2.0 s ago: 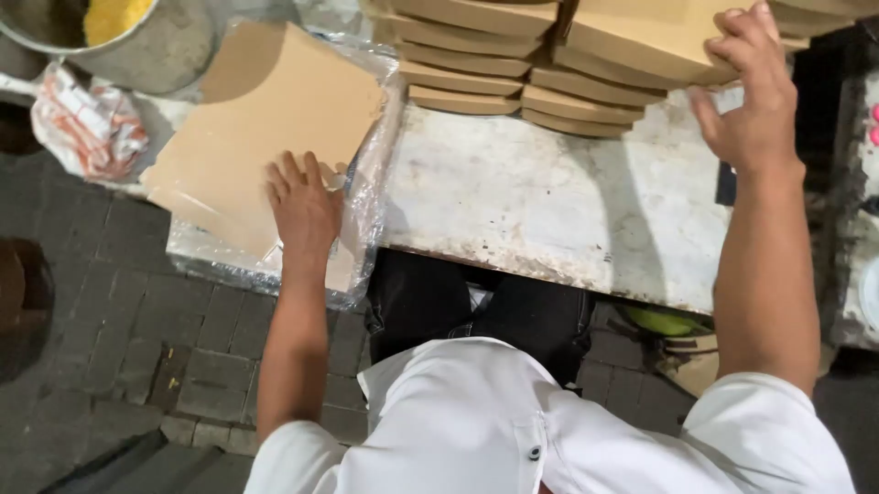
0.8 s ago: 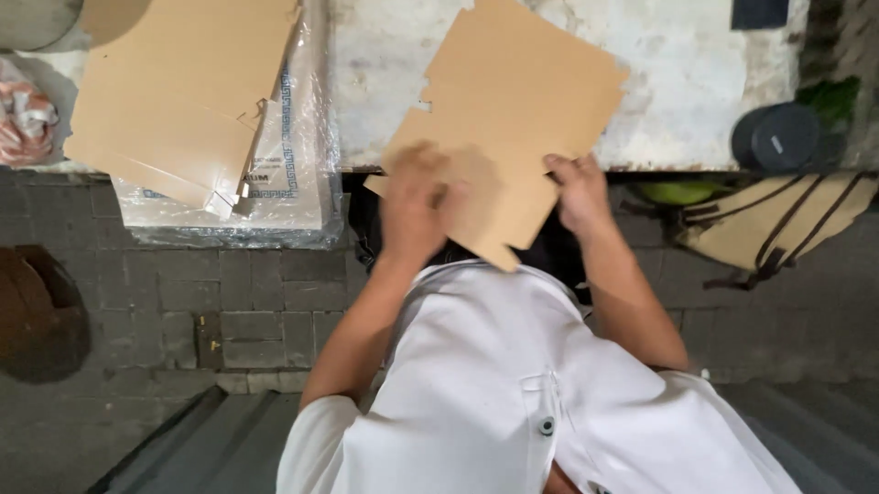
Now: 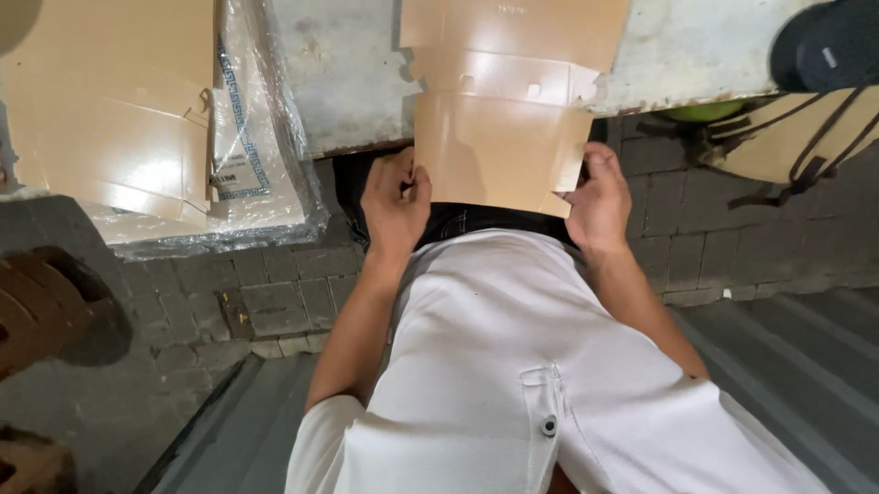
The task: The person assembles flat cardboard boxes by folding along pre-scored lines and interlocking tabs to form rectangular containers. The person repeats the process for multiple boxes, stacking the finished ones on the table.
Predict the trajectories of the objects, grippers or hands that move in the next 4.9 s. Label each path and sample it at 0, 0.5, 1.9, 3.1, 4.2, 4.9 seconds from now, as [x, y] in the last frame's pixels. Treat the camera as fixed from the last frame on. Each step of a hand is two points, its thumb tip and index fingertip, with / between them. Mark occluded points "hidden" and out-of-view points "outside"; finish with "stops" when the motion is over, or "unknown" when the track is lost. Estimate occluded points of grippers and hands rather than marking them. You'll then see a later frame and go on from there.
brown die-cut cardboard box blank: [508, 75] [537, 92] [493, 105] [478, 108] [473, 110] [468, 109]
left hand: [415, 170]/[414, 155] [430, 163]/[431, 153] [441, 146]/[433, 184] [405, 197]/[410, 193] [446, 186]/[438, 179] [429, 176]/[429, 195]
right hand: [597, 157]/[591, 151] [582, 157]/[555, 146] [561, 140]/[547, 167] [560, 188]/[558, 188] [601, 169]/[556, 156] [567, 179]/[542, 159]

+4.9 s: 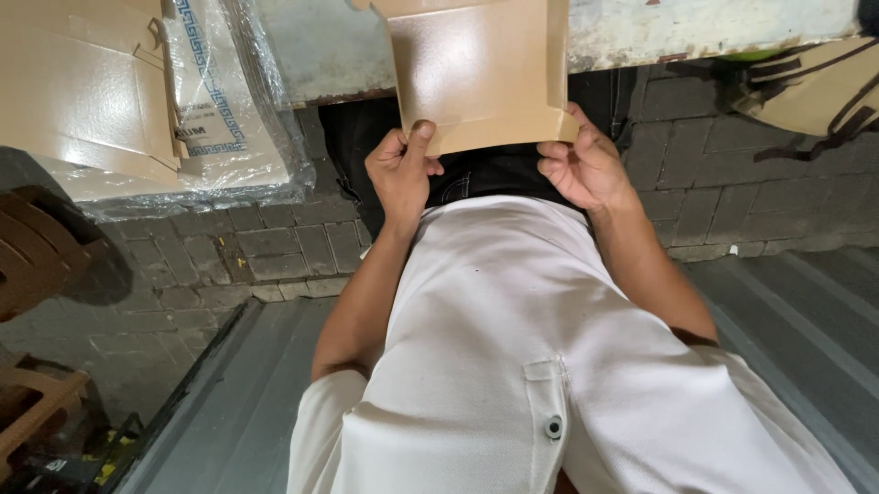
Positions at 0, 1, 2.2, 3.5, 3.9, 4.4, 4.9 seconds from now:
brown die-cut cardboard box blank: [475, 41] [474, 33] [469, 3] [486, 25] outside outside [484, 23]
left hand: [426, 126]/[427, 149] [366, 140]/[355, 114] [438, 83]/[407, 98] [400, 103]/[381, 117] [388, 22]/[354, 9] [437, 48]/outside [372, 117]/[398, 120]
right hand: [588, 132]/[561, 106] [574, 127]/[580, 103] [522, 74]/[562, 71] [588, 53]/[577, 44] outside [506, 5]/outside outside

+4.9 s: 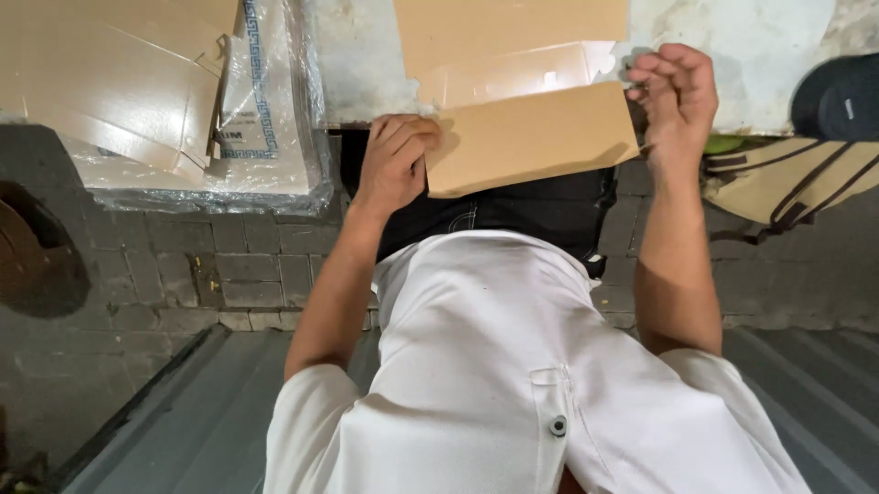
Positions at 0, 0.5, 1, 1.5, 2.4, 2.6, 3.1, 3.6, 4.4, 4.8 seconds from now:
brown die-cut cardboard box blank: [519, 80] [511, 89] [506, 82] [507, 64] [505, 67] [511, 68] [516, 61] [526, 51] [460, 65] [456, 66]
left hand: [411, 143]/[435, 148] [434, 141]/[388, 106] [422, 138]/[430, 98] [438, 116]/[449, 86] [405, 63]/[378, 41] [424, 60]/[398, 21] [462, 15]/[472, 11] [480, 48]/outside outside outside
right hand: [661, 72]/[664, 54] [579, 117]/[619, 74] [575, 116]/[569, 89] [550, 131]/[561, 92] [616, 63]/[644, 29] [596, 60]/[610, 25] [577, 28]/outside [571, 27]/outside [559, 61]/[591, 23] [573, 88]/[578, 64]

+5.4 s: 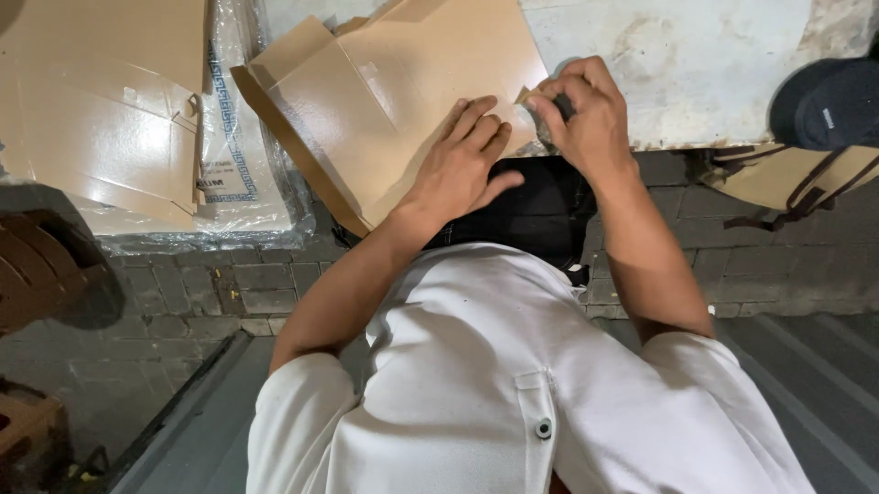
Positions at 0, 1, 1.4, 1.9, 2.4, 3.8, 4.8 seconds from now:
brown die-cut cardboard box blank: [398, 103] [398, 79] [388, 100] [378, 109] [379, 110] [398, 144] [293, 210]
left hand: [523, 173]/[504, 127] [483, 201]/[480, 168] [504, 146]/[480, 73] [506, 180]/[476, 95] [502, 177]/[484, 106] [340, 226]/[288, 198] [293, 310]/[308, 288]
right hand: [532, 96]/[545, 91] [548, 30]/outside [521, 69]/[540, 21] [509, 114]/[520, 55] [524, 93]/[528, 85] [496, 194]/[504, 164] [363, 254]/[359, 249]

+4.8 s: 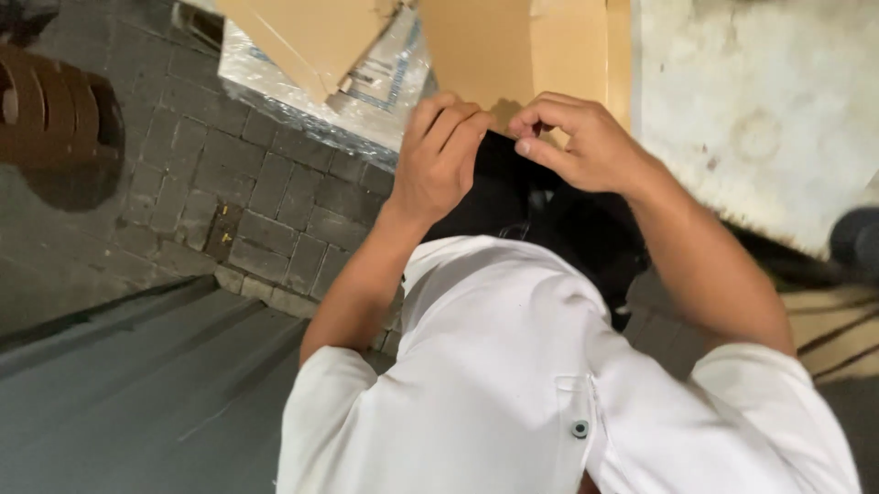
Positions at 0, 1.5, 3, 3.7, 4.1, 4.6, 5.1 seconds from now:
brown die-cut cardboard box blank: [522, 48] [624, 140] [610, 133] [588, 134] [588, 93] [584, 115] [583, 129]
left hand: [477, 127]/[489, 122] [692, 48]/[686, 60] [656, 111]/[656, 94] [631, 93]/outside outside [533, 52]/[583, 14] [581, 12]/[572, 44]
right hand: [521, 140]/[518, 135] [689, 63]/[675, 66] [652, 57]/[655, 31] [638, 96]/[628, 66] [706, 63]/outside [716, 53]/[700, 1] [697, 70]/[676, 58]

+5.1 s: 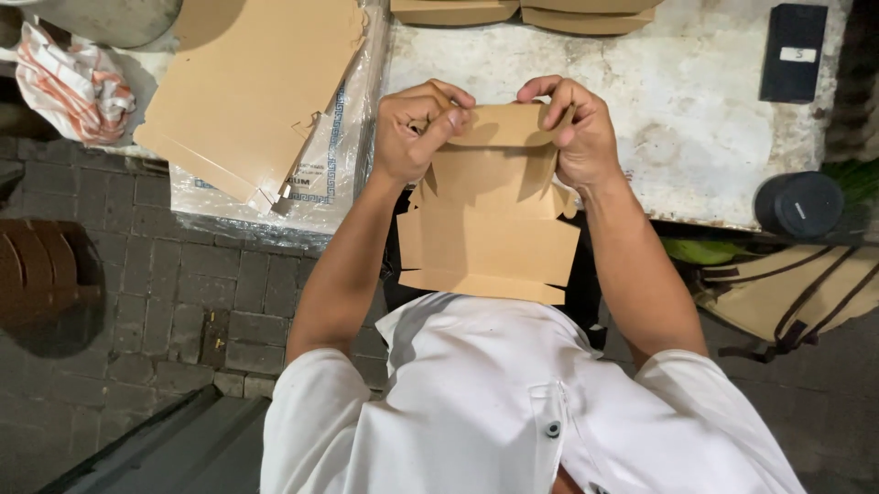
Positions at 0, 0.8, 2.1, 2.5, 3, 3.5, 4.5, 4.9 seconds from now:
brown die-cut cardboard box blank: [492, 199] [453, 170] [494, 203] [497, 208] [493, 209] [497, 212] [493, 211] [488, 211]
left hand: [458, 110]/[461, 134] [520, 132]/[513, 117] [503, 142]/[507, 130] [500, 155]/[504, 153] [503, 158]/[508, 161] [505, 164]/[499, 167] [502, 164]/[491, 153] [498, 150]/[479, 129]
right hand: [562, 138]/[550, 123] [566, 130]/[542, 111] [507, 143]/[512, 123] [505, 144]/[505, 135] [524, 142]/[504, 155] [517, 146]/[524, 133] [509, 144]/[512, 138] [505, 156]/[502, 106]

